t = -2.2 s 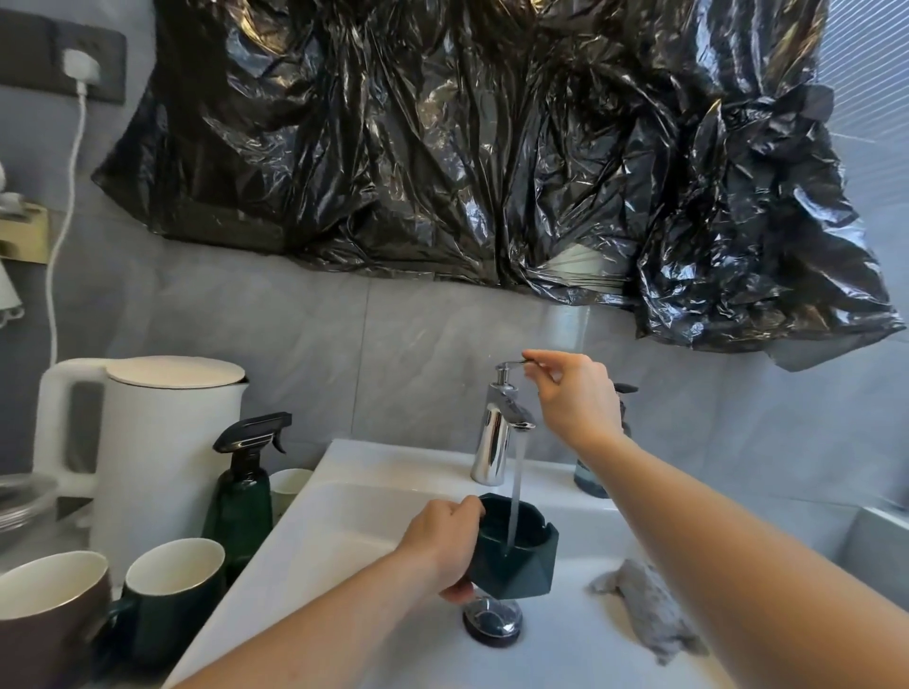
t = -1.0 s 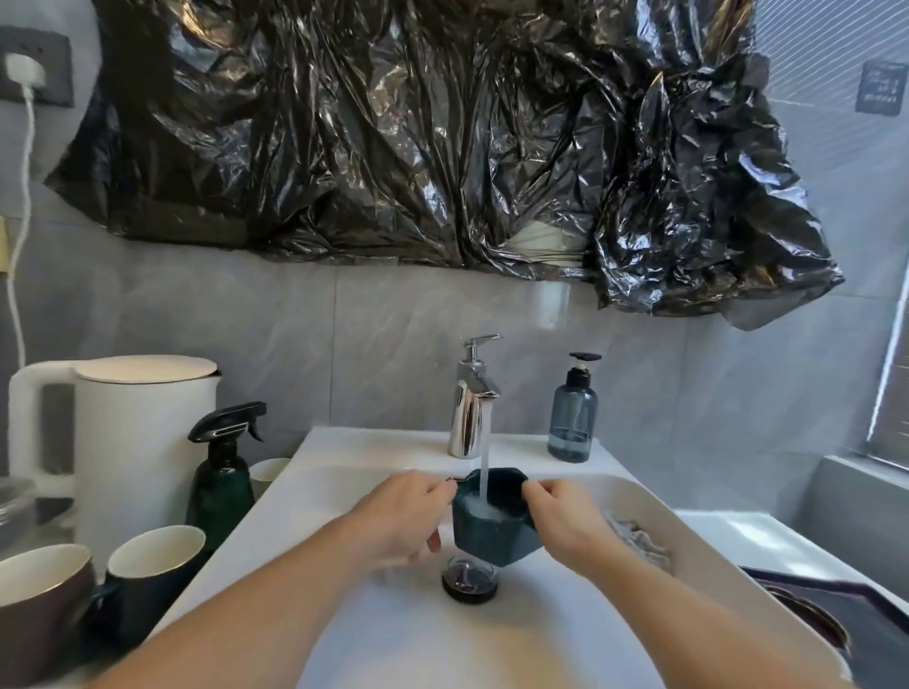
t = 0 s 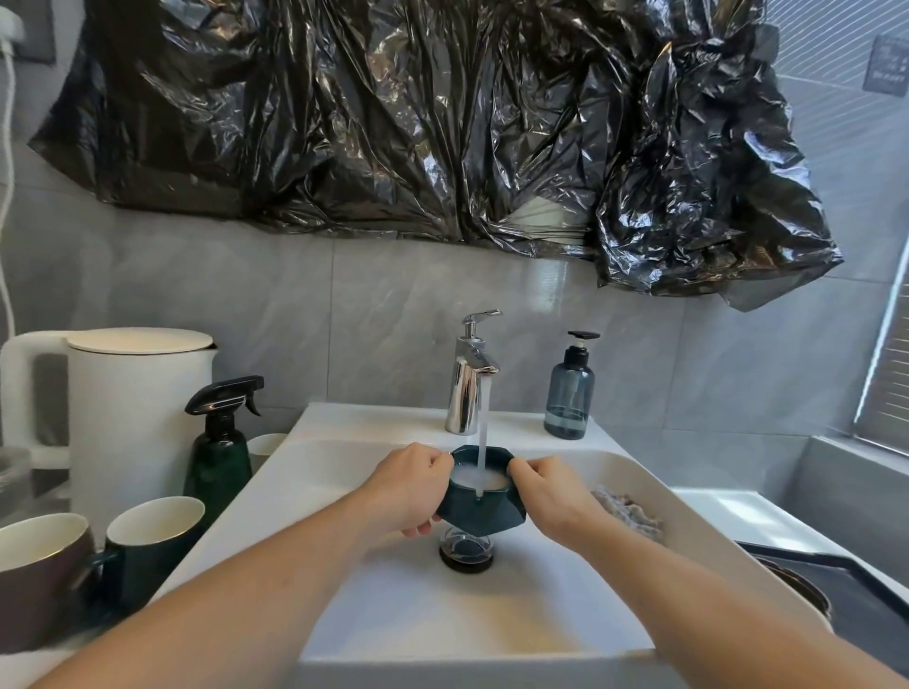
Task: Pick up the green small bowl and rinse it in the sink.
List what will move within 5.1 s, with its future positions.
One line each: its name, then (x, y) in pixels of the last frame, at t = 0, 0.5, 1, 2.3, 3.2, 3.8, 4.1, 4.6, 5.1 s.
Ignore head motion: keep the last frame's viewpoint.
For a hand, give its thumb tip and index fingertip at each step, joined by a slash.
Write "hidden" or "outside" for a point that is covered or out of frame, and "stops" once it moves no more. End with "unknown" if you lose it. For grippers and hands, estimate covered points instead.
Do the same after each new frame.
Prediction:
small dark green faceted bowl: (480, 490) (478, 493) (480, 495) (476, 475) (476, 471) (476, 466) (475, 471) (475, 474) (473, 492)
left hand: (435, 456)/(438, 489) (428, 465)/(435, 499) (427, 478)/(437, 512) (429, 442)/(444, 466) (437, 441)/(452, 435) (442, 442)/(453, 427) (441, 440)/(452, 429) (437, 440)/(450, 444) (432, 449)/(432, 481)
right hand: (516, 466)/(525, 499) (509, 461)/(512, 504) (508, 457)/(516, 502) (503, 450)/(480, 456) (504, 448)/(481, 436) (502, 454)/(493, 434) (502, 456)/(492, 443) (503, 447)/(487, 458) (506, 464)/(495, 500)

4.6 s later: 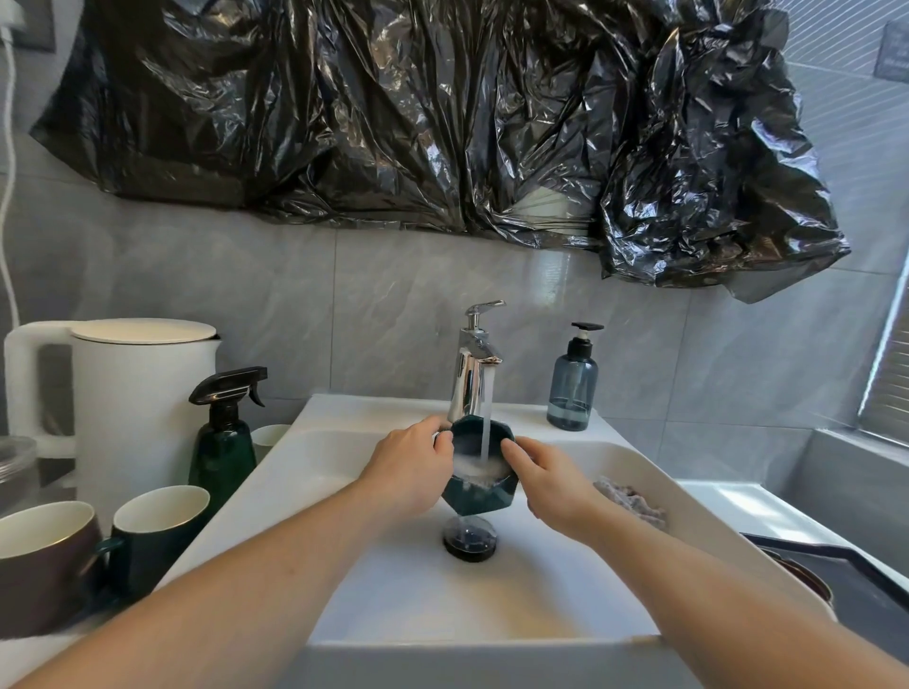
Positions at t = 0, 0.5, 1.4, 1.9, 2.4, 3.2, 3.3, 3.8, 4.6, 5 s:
small dark green faceted bowl: (479, 465) (476, 482) (469, 479) (468, 481) (472, 477) (476, 472) (476, 472) (470, 471) (464, 477) (471, 485)
left hand: (441, 431)/(453, 435) (436, 439)/(436, 471) (422, 446)/(424, 461) (427, 441)/(423, 449) (432, 439)/(426, 449) (435, 457)/(435, 457) (431, 466)/(436, 460) (424, 474)/(438, 475) (430, 451)/(425, 457) (438, 446)/(433, 475)
right hand: (507, 438)/(490, 449) (509, 454)/(498, 490) (495, 449)/(488, 462) (494, 462)/(488, 480) (500, 463)/(490, 477) (496, 446)/(484, 427) (493, 444)/(486, 424) (495, 425)/(476, 440) (493, 467)/(485, 487) (505, 464)/(496, 501)

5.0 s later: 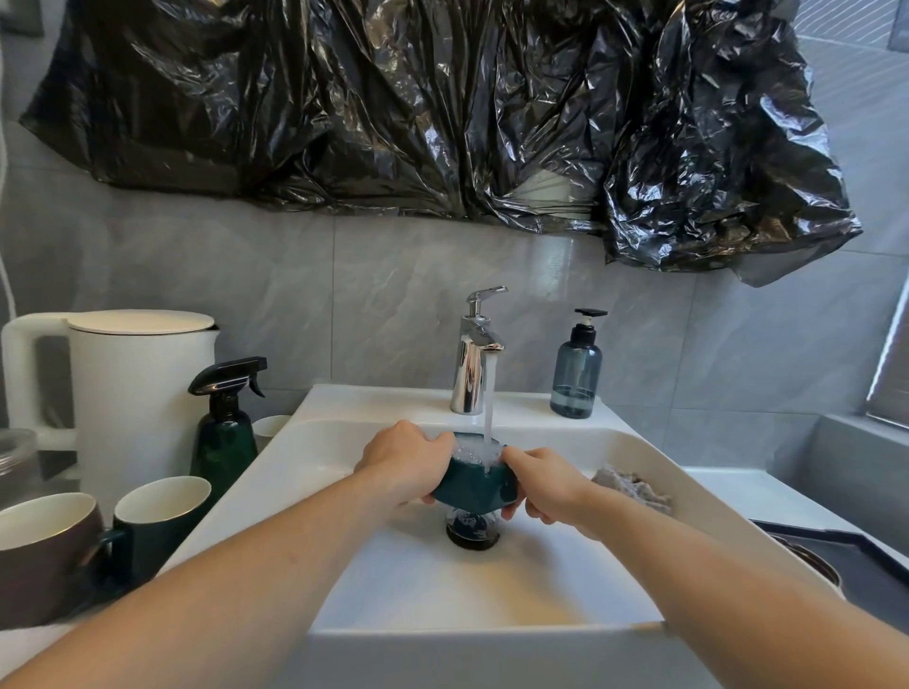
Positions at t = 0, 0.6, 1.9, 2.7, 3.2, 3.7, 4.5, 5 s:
small dark green faceted bowl: (474, 473) (479, 471) (475, 454) (483, 447) (483, 457) (486, 476) (483, 482) (488, 476)
left hand: (441, 435)/(435, 464) (439, 441)/(444, 471) (433, 424)/(436, 430) (448, 429)/(447, 426) (450, 451)/(449, 436) (449, 460)/(451, 466) (445, 448)/(440, 480) (443, 434)/(432, 483)
right hand: (508, 452)/(499, 489) (513, 447)/(506, 480) (499, 440)/(484, 424) (512, 438)/(504, 402) (516, 442)/(501, 409) (514, 449)/(491, 442) (518, 464)/(524, 488) (526, 451)/(520, 480)

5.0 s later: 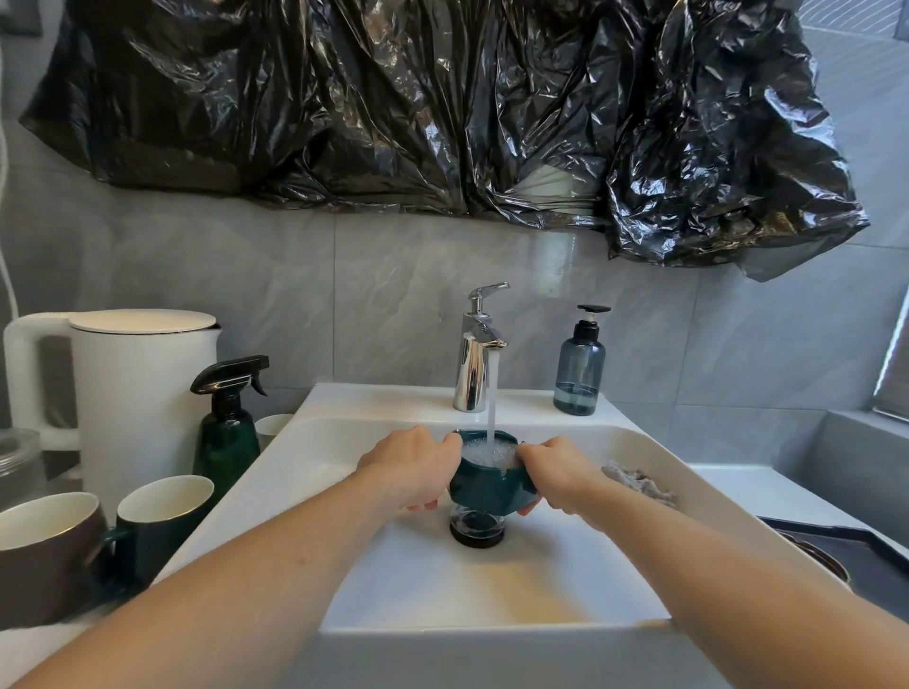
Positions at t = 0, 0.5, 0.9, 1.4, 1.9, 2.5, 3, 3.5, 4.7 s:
small dark green faceted bowl: (491, 473) (496, 475) (501, 477) (505, 470) (498, 474) (488, 473) (489, 468) (488, 463) (488, 451)
left hand: (446, 431)/(434, 481) (449, 444)/(441, 481) (448, 452)/(444, 490) (464, 448)/(460, 478) (461, 447)/(445, 492) (451, 447)/(447, 477) (449, 444)/(447, 472) (447, 442)/(444, 465) (450, 446)/(467, 439)
right hand: (529, 448)/(524, 478) (532, 448)/(526, 472) (533, 446)/(527, 471) (536, 438)/(531, 469) (531, 450)/(524, 485) (527, 451)/(514, 482) (522, 447)/(519, 480) (519, 444)/(503, 456) (518, 445)/(515, 424)

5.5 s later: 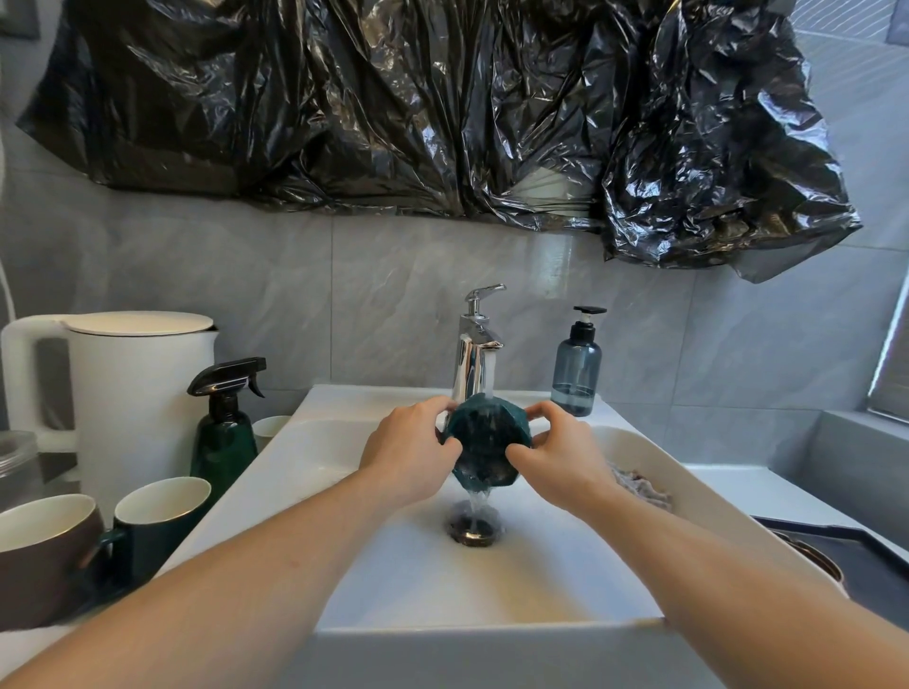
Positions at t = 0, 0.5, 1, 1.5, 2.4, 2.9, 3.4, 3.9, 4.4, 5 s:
small dark green faceted bowl: (484, 442) (485, 440) (486, 442) (490, 444) (490, 455) (494, 457) (502, 453) (506, 452) (503, 452) (481, 471)
left hand: (449, 434)/(466, 408) (447, 423)/(465, 402) (460, 397)/(454, 393) (468, 411)/(476, 417) (455, 405)/(450, 445) (465, 407)/(472, 421) (463, 420)/(459, 456) (466, 435)/(454, 477) (465, 439)/(448, 479) (442, 464)/(457, 467)
right hand: (514, 450)/(516, 426) (513, 430)/(511, 423) (519, 424)/(511, 428) (526, 432)/(507, 455) (529, 460)/(506, 479) (528, 469)/(502, 482) (529, 440)/(512, 471) (529, 420)/(532, 453) (525, 425)/(530, 453) (511, 446)/(507, 479)

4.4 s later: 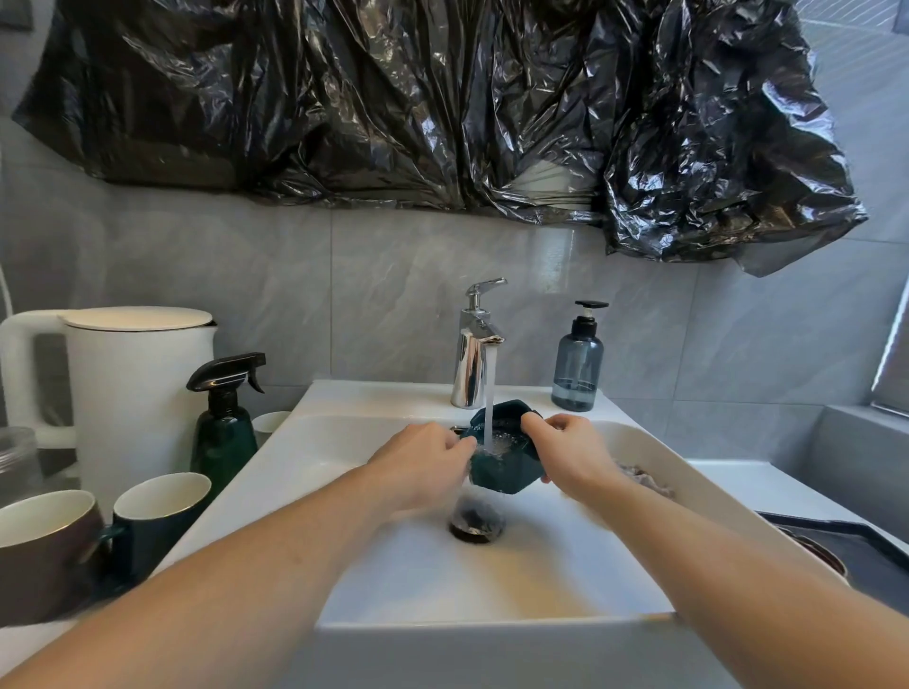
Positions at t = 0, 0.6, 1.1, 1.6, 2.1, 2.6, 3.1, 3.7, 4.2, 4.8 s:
small dark green faceted bowl: (504, 448) (482, 466) (477, 463) (480, 461) (482, 454) (482, 452) (481, 443) (462, 439) (486, 443) (489, 448)
left hand: (466, 434)/(449, 474) (443, 459)/(458, 462) (436, 454)/(442, 450) (440, 449)/(447, 450) (447, 438)/(465, 427) (445, 437)/(473, 410) (444, 420)/(462, 410) (423, 425)/(421, 440) (454, 420)/(452, 453) (452, 426)/(450, 464)
right hand: (527, 420)/(532, 448) (513, 441)/(508, 474) (510, 447)/(498, 459) (514, 448)/(495, 443) (513, 448)/(504, 435) (506, 465)/(508, 433) (501, 434)/(489, 413) (491, 440)/(492, 400) (515, 421)/(501, 433) (520, 426)/(512, 454)

